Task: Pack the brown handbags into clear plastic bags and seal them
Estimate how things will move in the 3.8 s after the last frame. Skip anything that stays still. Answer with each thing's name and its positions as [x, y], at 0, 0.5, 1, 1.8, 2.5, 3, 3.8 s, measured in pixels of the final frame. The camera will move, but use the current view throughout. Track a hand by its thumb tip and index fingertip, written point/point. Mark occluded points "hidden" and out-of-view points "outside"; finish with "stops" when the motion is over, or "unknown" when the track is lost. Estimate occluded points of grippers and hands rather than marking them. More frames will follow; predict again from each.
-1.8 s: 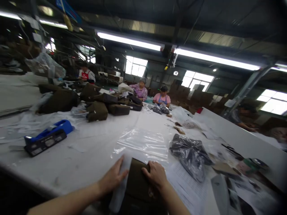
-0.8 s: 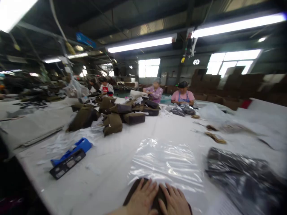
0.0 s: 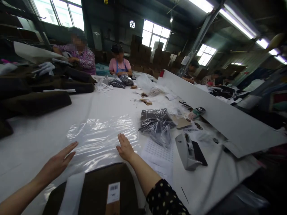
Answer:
clear plastic bag: [101, 143] [102, 142] [97, 143] [90, 143] [93, 149] [92, 150] [97, 149]
left hand: [74, 153]/[76, 145] [91, 155]/[93, 146] [84, 166]/[80, 171] [83, 164]/[78, 169] [79, 150]/[72, 153] [71, 142]/[68, 145] [60, 138]/[61, 134]
right hand: [118, 147]/[119, 137] [117, 144]/[116, 141] [117, 155]/[117, 156] [111, 156]/[113, 153] [108, 149]/[111, 144] [111, 145]/[116, 142] [135, 134]/[131, 136]

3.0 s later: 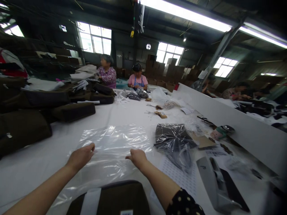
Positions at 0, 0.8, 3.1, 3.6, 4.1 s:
brown handbag with tag and wrapped handles: [109, 203] [109, 203] outside outside outside
clear plastic bag: [110, 161] [114, 160] [107, 179] [103, 187] [101, 193]
left hand: [94, 150]/[91, 152] [86, 144]/[87, 141] unknown
right hand: [127, 158]/[132, 155] [150, 149]/[146, 151] [149, 214]/[145, 202] outside/[147, 199] outside/[148, 204]

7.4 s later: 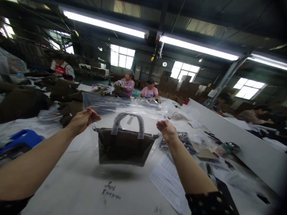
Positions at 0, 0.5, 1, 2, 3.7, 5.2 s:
brown handbag with tag and wrapped handles: [124, 148] [120, 170] [114, 164] stops
clear plastic bag: [125, 136] [119, 183] [120, 179] [122, 171] stops
small white sheet of stickers: [167, 186] [167, 186] [169, 182] [171, 193] [162, 196] [163, 201]
left hand: [91, 110]/[93, 116] [94, 188]/[91, 199] unknown
right hand: [167, 120]/[164, 124] [152, 184]/[148, 196] [182, 196]/[180, 192] outside outside/[188, 213] [186, 214]/[187, 214]

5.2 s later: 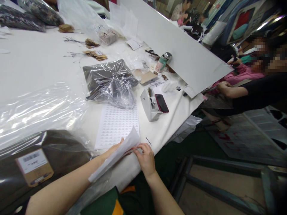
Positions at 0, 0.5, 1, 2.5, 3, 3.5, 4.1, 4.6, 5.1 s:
brown handbag with tag and wrapped handles: [38, 167] [38, 167] [38, 167] [42, 182] [28, 170] outside outside hidden outside
clear plastic bag: [45, 176] [45, 176] [45, 176] [43, 194] [45, 196] outside outside hidden [40, 177]
small white sheet of stickers: [116, 154] [110, 154] hidden hidden hidden hidden hidden hidden hidden
right hand: [135, 150]/[136, 148] [134, 149]/[137, 152] [132, 151]/[135, 155] outside unknown

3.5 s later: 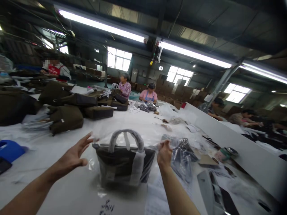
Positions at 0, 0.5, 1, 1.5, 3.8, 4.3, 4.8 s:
brown handbag with tag and wrapped handles: [124, 165] [125, 171] [132, 139] [125, 163] [137, 171] stops
clear plastic bag: [126, 158] [126, 162] [132, 142] [124, 182] hidden hidden hidden
left hand: [91, 153]/[93, 133] [90, 129]/[92, 133] [83, 115]/[86, 121] outside/[82, 214] unknown
right hand: [169, 139]/[163, 145] [185, 150]/[183, 149] unknown

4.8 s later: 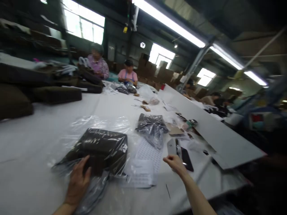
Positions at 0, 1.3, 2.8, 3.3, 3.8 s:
clear plastic bag: hidden [99, 160] hidden hidden [97, 169]
right hand: [163, 161]/[165, 165] [117, 180]/[114, 185] [183, 160]/[183, 158] [185, 156]/[186, 156] [169, 160]/[172, 165]

